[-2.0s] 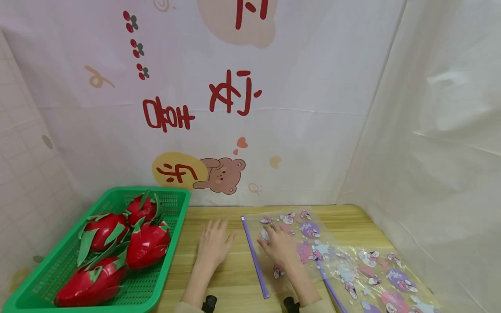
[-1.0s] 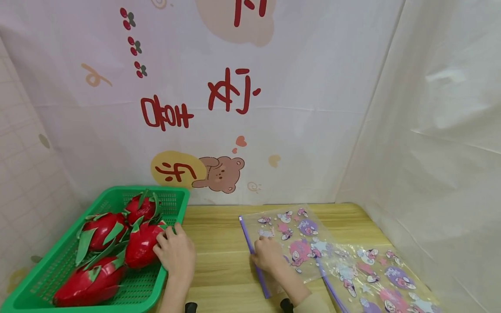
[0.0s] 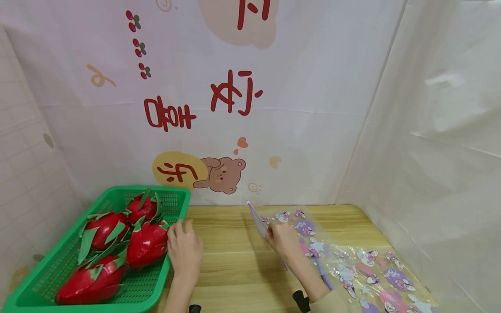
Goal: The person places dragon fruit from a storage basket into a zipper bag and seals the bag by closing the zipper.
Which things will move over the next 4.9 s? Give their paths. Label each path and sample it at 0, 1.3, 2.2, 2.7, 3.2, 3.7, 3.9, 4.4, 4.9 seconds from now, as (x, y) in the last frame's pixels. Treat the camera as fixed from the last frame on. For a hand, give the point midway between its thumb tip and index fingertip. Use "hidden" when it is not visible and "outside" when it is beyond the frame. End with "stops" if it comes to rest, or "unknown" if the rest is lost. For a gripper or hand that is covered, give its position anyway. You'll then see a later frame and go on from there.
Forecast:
clear cartoon-print bag with purple zipper: (291, 242) (289, 241) (286, 239) (288, 237) (289, 234) (289, 233) (289, 233) (286, 233) (283, 233)
left hand: (193, 229) (259, 231) (250, 236) (254, 239) (246, 243) (247, 243) (245, 245) (247, 236) (241, 235)
right hand: (270, 234) (263, 230) (277, 227) (278, 227) (288, 218) (287, 217) (288, 215) (283, 218) (276, 219)

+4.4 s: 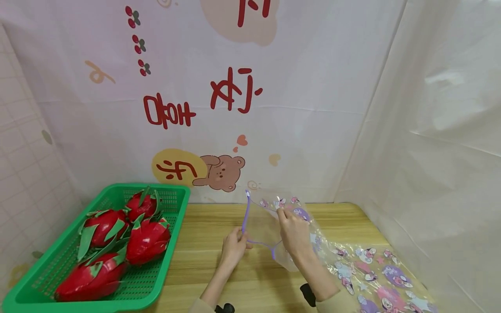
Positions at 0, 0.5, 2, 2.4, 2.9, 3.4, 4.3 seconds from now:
red artificial dragon fruit: (149, 242) (149, 242) (150, 242) (150, 241) (150, 239) (151, 229) (188, 218)
left hand: (246, 233) (241, 232) (161, 239) (160, 240) (158, 241) (157, 231) (193, 224)
right hand: (283, 216) (276, 217) stops

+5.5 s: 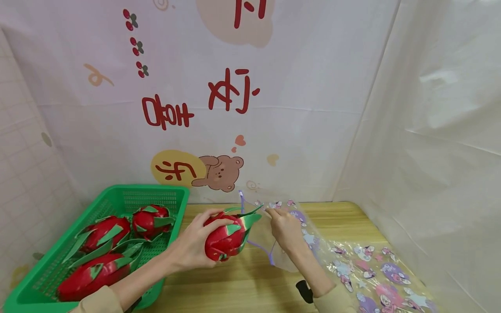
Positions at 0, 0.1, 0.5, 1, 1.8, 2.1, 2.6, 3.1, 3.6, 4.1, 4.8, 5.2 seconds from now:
red artificial dragon fruit: (225, 237) (225, 238) (229, 241) (229, 237) (237, 239) (240, 240) (243, 247) (248, 252) stops
left hand: (228, 245) (227, 247) (230, 250) (233, 248) (240, 254) (244, 255) (250, 259) (254, 261) (252, 257) (255, 260) (254, 258) (255, 262)
right hand: (271, 215) (272, 214) (269, 215) (265, 218) (260, 219) (257, 222) (254, 225) (254, 228) (255, 233) (266, 243) (261, 241) (262, 233)

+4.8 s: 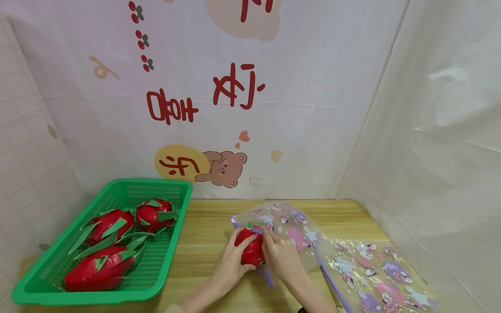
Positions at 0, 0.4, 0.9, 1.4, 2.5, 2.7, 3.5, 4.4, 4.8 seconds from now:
red artificial dragon fruit: (251, 247) (252, 250) (253, 250) (255, 246) (283, 239) (284, 239) (290, 238) stops
left hand: (257, 254) (257, 258) (258, 258) (254, 251) (264, 250) (266, 251) (269, 252) (250, 267) (208, 245)
right hand: (264, 238) (265, 229) (265, 231) (256, 234) (249, 232) (250, 232) (254, 231) (259, 229) (270, 215)

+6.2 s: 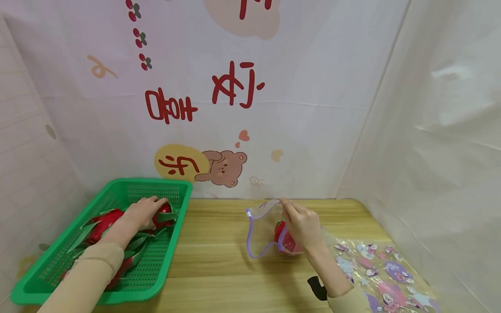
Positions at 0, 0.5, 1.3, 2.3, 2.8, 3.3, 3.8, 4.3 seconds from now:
red artificial dragon fruit with long green leaves: (157, 217) (156, 219) (156, 216) (194, 214) (226, 230) (249, 240) (253, 237) (254, 230)
left hand: (160, 216) (165, 221) (163, 213) (187, 217) (221, 232) (243, 244) (249, 241) (249, 232)

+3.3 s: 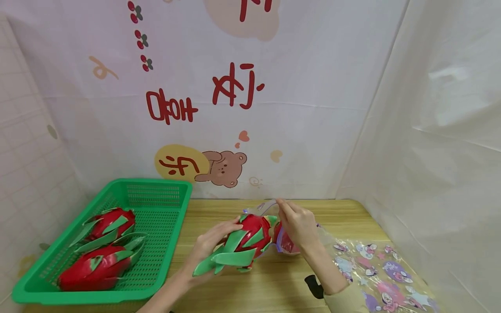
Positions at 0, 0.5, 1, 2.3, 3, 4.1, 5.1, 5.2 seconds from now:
red artificial dragon fruit with long green leaves: (249, 238) (253, 235) (254, 229) (258, 227) (265, 243) (260, 243) stops
left hand: (244, 243) (249, 239) (249, 231) (252, 230) (268, 258) (269, 249) (260, 244) (261, 245)
right hand: (279, 205) (280, 206) (279, 209) (278, 211) (277, 212) (260, 218) (261, 229) (262, 228)

